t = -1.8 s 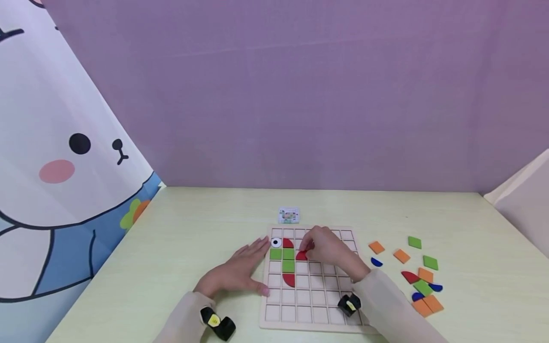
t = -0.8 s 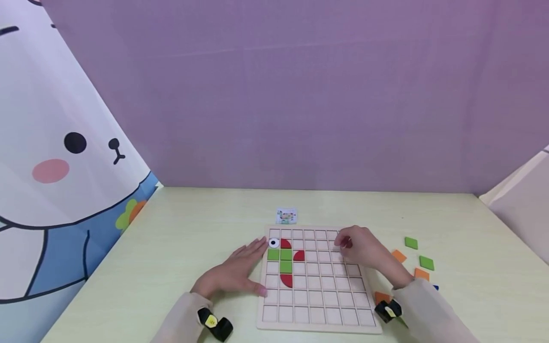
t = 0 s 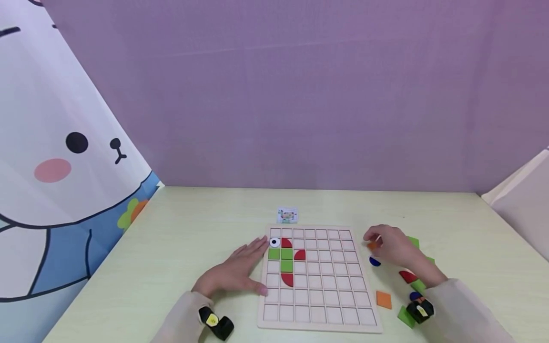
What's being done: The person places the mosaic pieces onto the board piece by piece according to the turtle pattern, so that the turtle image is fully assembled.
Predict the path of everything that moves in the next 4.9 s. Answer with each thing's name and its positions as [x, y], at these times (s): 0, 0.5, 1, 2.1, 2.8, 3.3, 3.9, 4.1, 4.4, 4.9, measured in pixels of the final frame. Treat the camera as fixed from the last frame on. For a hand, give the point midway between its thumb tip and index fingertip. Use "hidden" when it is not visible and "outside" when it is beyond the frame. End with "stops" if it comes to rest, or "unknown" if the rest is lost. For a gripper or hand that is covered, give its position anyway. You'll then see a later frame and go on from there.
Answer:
orange square tile: [373, 246] [375, 247] [374, 251] [365, 251] [345, 251] [331, 253] [315, 257] [310, 259] [304, 263] [299, 266]
right hand: [367, 249] [371, 250] [373, 255] [365, 251] [344, 250] [330, 252] [315, 257] [310, 258] [303, 261] [299, 265]

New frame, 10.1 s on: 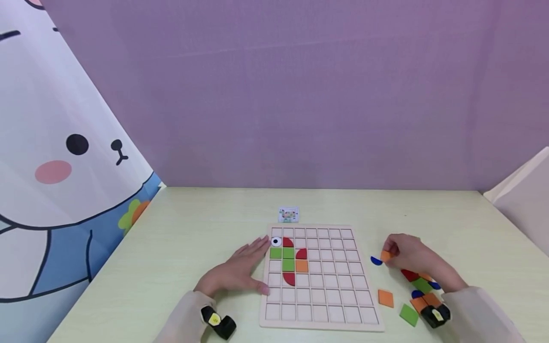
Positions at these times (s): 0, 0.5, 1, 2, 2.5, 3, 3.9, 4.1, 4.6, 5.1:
orange square tile: [386, 256] [381, 254] [374, 252] [347, 255] [332, 261] [317, 267] [303, 279] stops
right hand: [384, 259] [380, 256] [373, 254] [345, 255] [330, 260] [315, 265] [300, 277] stops

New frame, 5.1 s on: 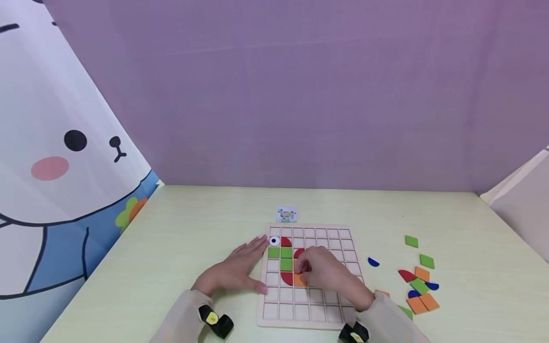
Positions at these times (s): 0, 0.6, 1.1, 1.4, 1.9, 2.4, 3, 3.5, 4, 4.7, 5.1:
green square tile: [407, 312] [407, 312] [407, 312] [407, 312] [407, 312] [407, 312] [407, 312] [400, 307] [393, 293] [376, 272] [362, 262]
right hand: [296, 278] [310, 270] [335, 267] [352, 269] [381, 275] [390, 289] [397, 311] [399, 308] [391, 297] [372, 277] [357, 267]

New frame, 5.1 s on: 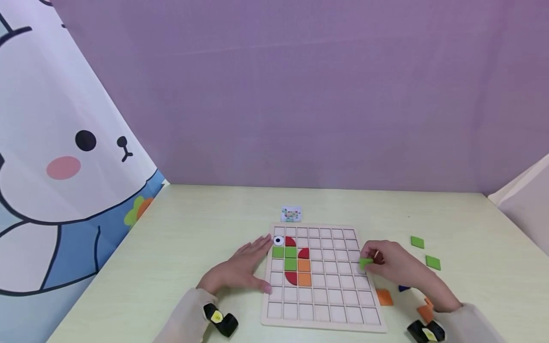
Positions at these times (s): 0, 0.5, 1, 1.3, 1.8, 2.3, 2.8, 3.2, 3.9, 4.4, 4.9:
green square tile: [366, 262] [351, 258] [339, 254] [331, 252] [319, 251] stops
right hand: [362, 267] [348, 259] [337, 253] [328, 251] [318, 250] [315, 251] [314, 251] [316, 251] [347, 252] [365, 255] [391, 260]

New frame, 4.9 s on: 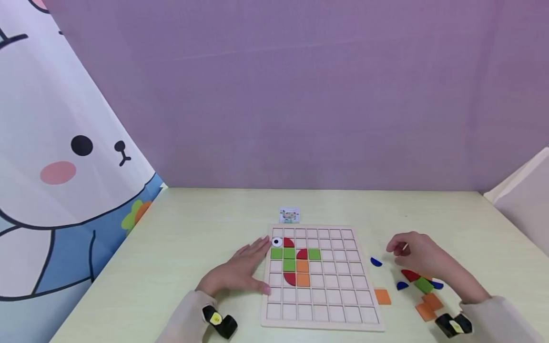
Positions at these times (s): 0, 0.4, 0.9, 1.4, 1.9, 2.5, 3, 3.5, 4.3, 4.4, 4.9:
orange square tile: [425, 273] [425, 273] [425, 273] [424, 271] [423, 270] [407, 259] [389, 257] [373, 254] [344, 254] [341, 254] [326, 259]
right hand: [390, 259] [408, 264] [424, 273] [424, 274] [421, 271] [407, 261] [389, 259] [373, 256] [344, 253] [341, 253] [325, 259]

